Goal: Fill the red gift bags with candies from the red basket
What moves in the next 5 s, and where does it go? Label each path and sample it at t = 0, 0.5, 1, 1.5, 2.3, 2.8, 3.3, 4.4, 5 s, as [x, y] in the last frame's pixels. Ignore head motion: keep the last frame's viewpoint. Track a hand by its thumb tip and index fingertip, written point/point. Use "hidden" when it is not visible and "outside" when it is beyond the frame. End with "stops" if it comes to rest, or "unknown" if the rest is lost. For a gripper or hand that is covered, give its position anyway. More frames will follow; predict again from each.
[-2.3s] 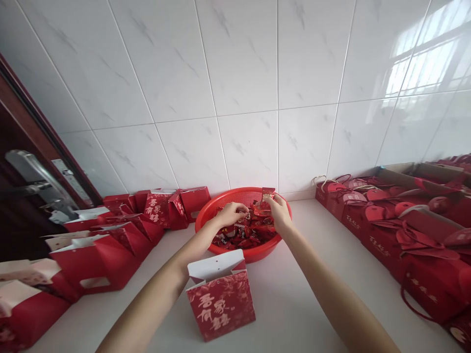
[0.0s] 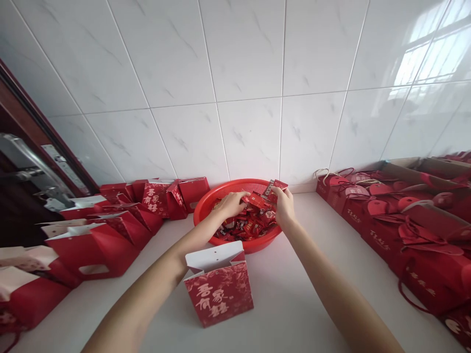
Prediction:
left hand: [243, 205]/[251, 198] [237, 199]/[243, 183] [238, 198]/[245, 196] [251, 209]/[254, 211] [253, 223]/[258, 217] [245, 233]/[252, 226] [232, 221]/[235, 219] [243, 230]/[253, 230] [251, 204]/[254, 195]

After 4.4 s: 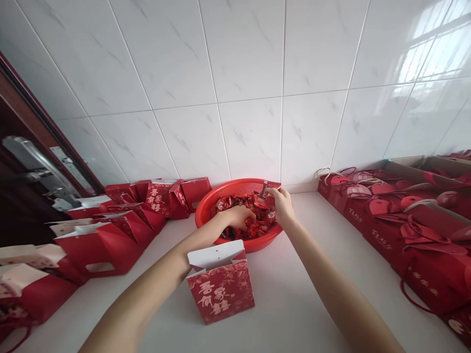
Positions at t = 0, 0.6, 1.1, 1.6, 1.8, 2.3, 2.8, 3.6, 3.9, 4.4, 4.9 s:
left hand: [244, 229]/[255, 229] [253, 203]/[255, 194] [244, 194]/[253, 188] [247, 202]/[255, 187] [252, 199]/[255, 190] [249, 200]/[248, 206] [243, 209]/[241, 211] [235, 188]/[237, 189] [225, 205]/[226, 201] [242, 215]/[249, 210] [250, 209]/[248, 213]

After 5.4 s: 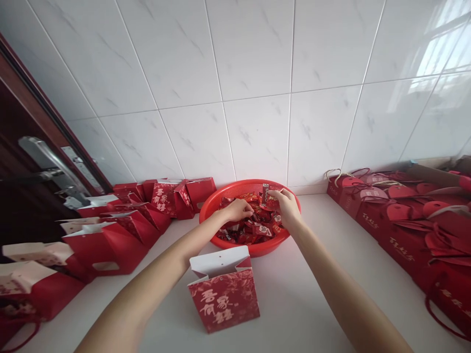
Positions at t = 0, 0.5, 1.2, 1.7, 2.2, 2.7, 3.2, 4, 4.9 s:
left hand: [252, 214]/[254, 219] [250, 195]/[249, 190] [230, 186]/[231, 190] [241, 195]/[240, 194] [249, 209]/[247, 203] [248, 207]/[248, 200] [244, 205]/[246, 198] [241, 198]/[246, 198] [241, 194]/[246, 189]

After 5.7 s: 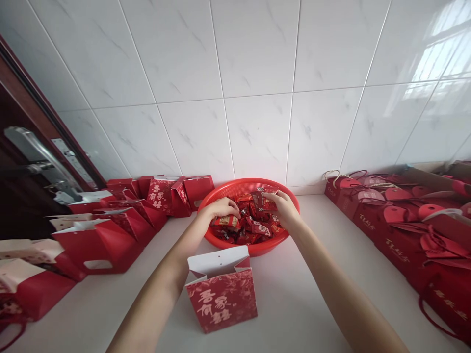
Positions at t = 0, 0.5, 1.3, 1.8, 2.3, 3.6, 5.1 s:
bunch of red wrapped candies: [263, 201] [263, 202] [263, 201] [263, 201] [263, 200] [272, 195] [252, 213]
left hand: [240, 217]/[241, 214] [243, 189]/[242, 195] [239, 220]/[247, 200] [230, 212]/[242, 215] [235, 217]/[248, 218] [253, 234]/[264, 225] [220, 240]/[230, 223]
right hand: [263, 194]/[269, 195] [263, 193]/[266, 194] [264, 193]/[267, 194] [263, 193]/[267, 194] [264, 193]/[267, 194] [273, 189]/[276, 191] [246, 210]/[246, 208]

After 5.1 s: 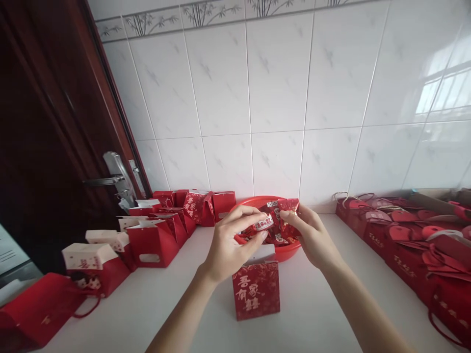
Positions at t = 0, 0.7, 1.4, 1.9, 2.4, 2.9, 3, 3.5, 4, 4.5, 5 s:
red floral gift bag with Chinese characters: [256, 285] [256, 285] [256, 285] [257, 282] [258, 283] [259, 284] [258, 283] [259, 284] [258, 286] [259, 281] [258, 263]
bunch of red wrapped candies: [283, 214] [288, 221] [292, 221] [289, 224] [269, 239] [267, 239] [266, 240] [268, 242] [259, 260] hidden hidden
small red and white wrapped candy: [262, 224] [258, 227] [256, 255] hidden hidden hidden hidden hidden hidden hidden hidden
left hand: [264, 230]/[272, 217] [253, 221]/[259, 222] [258, 244]/[254, 256] [255, 251]/[245, 268] [257, 282]/[256, 256] [257, 282]/[257, 252] [258, 282]/[255, 254] [258, 284]/[259, 252] [257, 281]/[256, 258] [257, 271]/[259, 252] [251, 239]/[259, 239]
right hand: [281, 211]/[278, 211] [288, 216]/[283, 218] [291, 215]/[290, 218] [287, 218]/[284, 220] [265, 249]/[261, 248] [262, 246]/[258, 246] [262, 247]/[256, 243] [260, 246]/[265, 252] [260, 264]/[247, 259] [273, 237]/[267, 232] [270, 250]/[265, 236]

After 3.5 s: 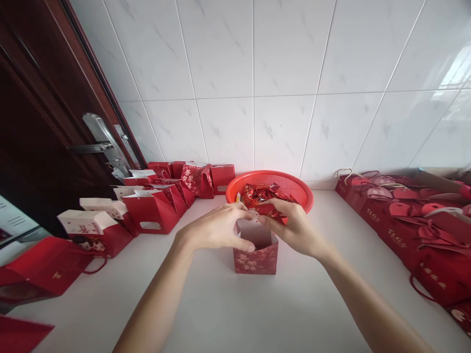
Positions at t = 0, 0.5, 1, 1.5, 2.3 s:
red floral gift bag with Chinese characters: [256, 250] [256, 252] [256, 248] [257, 233] [267, 230]
bunch of red wrapped candies: [268, 213] [258, 229] hidden hidden hidden
left hand: [256, 250]/[257, 223] [255, 248]/[254, 228] [255, 239]/[257, 223] [250, 209]/[259, 210] [254, 201]/[253, 195]
right hand: [260, 216]/[264, 222] [258, 233]/[246, 229] [274, 208]/[268, 203] [270, 220]/[265, 207] [279, 198]/[279, 206]

